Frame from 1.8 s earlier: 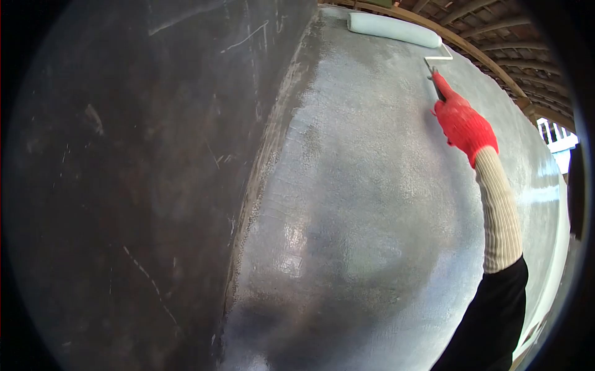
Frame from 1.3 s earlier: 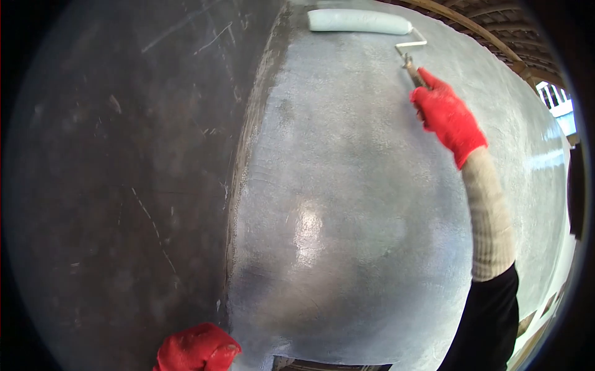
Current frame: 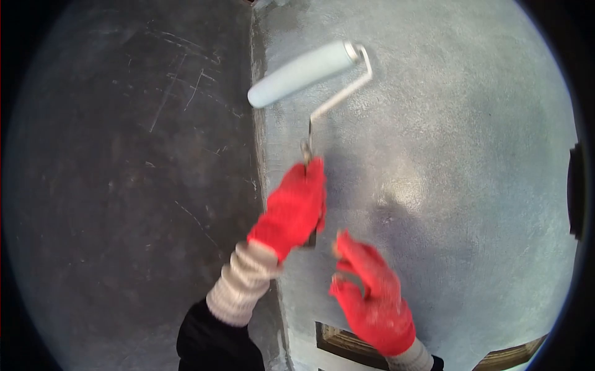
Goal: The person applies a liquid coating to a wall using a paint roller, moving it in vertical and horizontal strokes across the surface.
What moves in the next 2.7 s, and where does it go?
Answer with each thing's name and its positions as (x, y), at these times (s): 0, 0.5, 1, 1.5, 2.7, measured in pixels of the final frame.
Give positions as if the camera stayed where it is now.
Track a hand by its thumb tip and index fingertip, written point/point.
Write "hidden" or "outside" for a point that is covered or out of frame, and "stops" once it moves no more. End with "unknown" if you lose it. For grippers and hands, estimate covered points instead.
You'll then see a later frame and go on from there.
paint roller: (316, 113) (314, 146) (310, 124) (305, 184) (395, 125)
left hand: (320, 158)/(322, 180) (308, 187)/(305, 216) (301, 172)/(301, 203) (294, 233)/(294, 261) (401, 213)/(388, 202)
right hand: (335, 278)/(346, 226) (323, 337)/(314, 312) (321, 355)/(310, 338) (319, 365)/(310, 346) (366, 259)/(396, 213)

